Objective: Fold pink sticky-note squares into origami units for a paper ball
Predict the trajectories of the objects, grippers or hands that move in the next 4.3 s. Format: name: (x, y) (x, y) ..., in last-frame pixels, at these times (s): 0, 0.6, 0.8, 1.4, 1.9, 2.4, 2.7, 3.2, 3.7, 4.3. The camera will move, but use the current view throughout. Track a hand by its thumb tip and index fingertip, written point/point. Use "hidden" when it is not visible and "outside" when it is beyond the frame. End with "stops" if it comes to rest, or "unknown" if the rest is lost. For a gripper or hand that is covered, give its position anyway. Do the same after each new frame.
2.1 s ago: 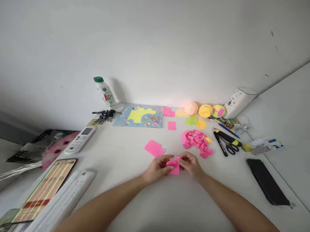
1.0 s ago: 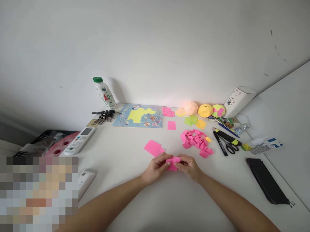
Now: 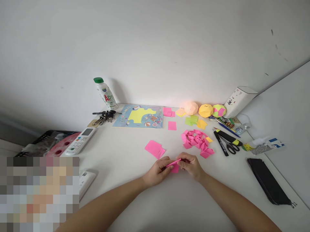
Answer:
left hand: (173, 166)/(180, 165) (173, 166)/(179, 168) (173, 166)/(178, 170) (174, 165)/(176, 164) (173, 163)/(174, 163) (173, 162)/(171, 164) (173, 162)/(170, 164) (173, 162)/(172, 166) (172, 161)/(172, 165) (172, 162)/(169, 166)

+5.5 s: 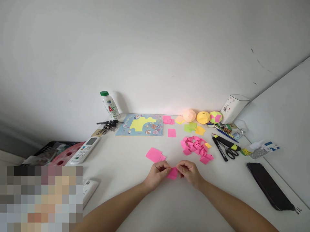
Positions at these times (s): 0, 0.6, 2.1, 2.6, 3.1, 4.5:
left hand: (172, 169)/(168, 172) (170, 161)/(178, 171) (172, 171)/(173, 164) (171, 172)/(173, 166) (171, 170)/(171, 165) (172, 169)/(172, 166)
right hand: (178, 167)/(178, 171) (178, 167)/(176, 163) (177, 170)/(174, 168) (176, 171)/(174, 171) (176, 169)/(174, 167) (176, 170)/(172, 168)

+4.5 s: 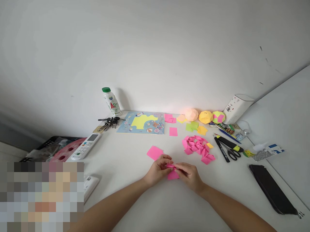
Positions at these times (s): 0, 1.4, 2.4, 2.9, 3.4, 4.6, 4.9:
left hand: (173, 168)/(173, 165) (173, 168)/(174, 170) (176, 168)/(174, 172) (176, 168)/(173, 172) (176, 170)/(173, 174) (175, 174)/(177, 165) (173, 167)/(174, 160)
right hand: (177, 170)/(173, 167) (176, 169)/(176, 171) (177, 169)/(177, 174) (176, 172)/(179, 176) (177, 172)/(179, 175) (178, 168)/(180, 171) (178, 169)/(177, 164)

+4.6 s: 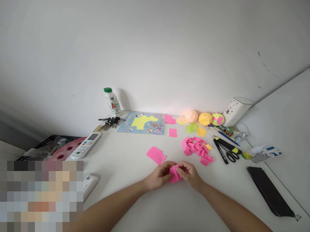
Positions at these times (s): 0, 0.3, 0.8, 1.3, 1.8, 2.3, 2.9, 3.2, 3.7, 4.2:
pink sticky-note square: (175, 174) (172, 166) (172, 169) stops
left hand: (175, 174)/(176, 166) (172, 168)/(173, 161) (171, 166)/(166, 163) unknown
right hand: (177, 168)/(179, 172) (177, 170)/(176, 165) (176, 170)/(176, 171) (179, 166)/(181, 169) (178, 167)/(179, 171) (177, 170)/(178, 174) (178, 168)/(179, 172) (178, 167)/(180, 173) (177, 168)/(178, 174) (178, 168)/(180, 166)

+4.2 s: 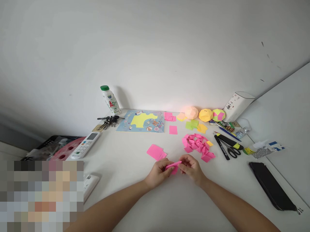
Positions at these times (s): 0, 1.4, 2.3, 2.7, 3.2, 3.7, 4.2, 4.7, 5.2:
right hand: (179, 165)/(181, 163) (179, 165)/(180, 167) (178, 167)/(176, 165) stops

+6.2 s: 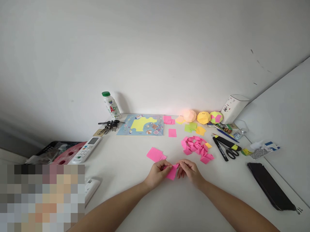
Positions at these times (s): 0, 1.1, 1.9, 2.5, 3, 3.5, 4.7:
left hand: (172, 166)/(171, 170) (172, 168)/(170, 171) (171, 165)/(166, 168) (170, 162)/(170, 167) (171, 164)/(173, 164) (174, 173)/(177, 164) (173, 170)/(176, 163)
right hand: (181, 162)/(176, 166) (178, 168)/(180, 172) (182, 163)/(184, 167) (180, 163)/(179, 168) (178, 166)/(176, 165) (178, 166)/(180, 172) (177, 169)/(182, 173)

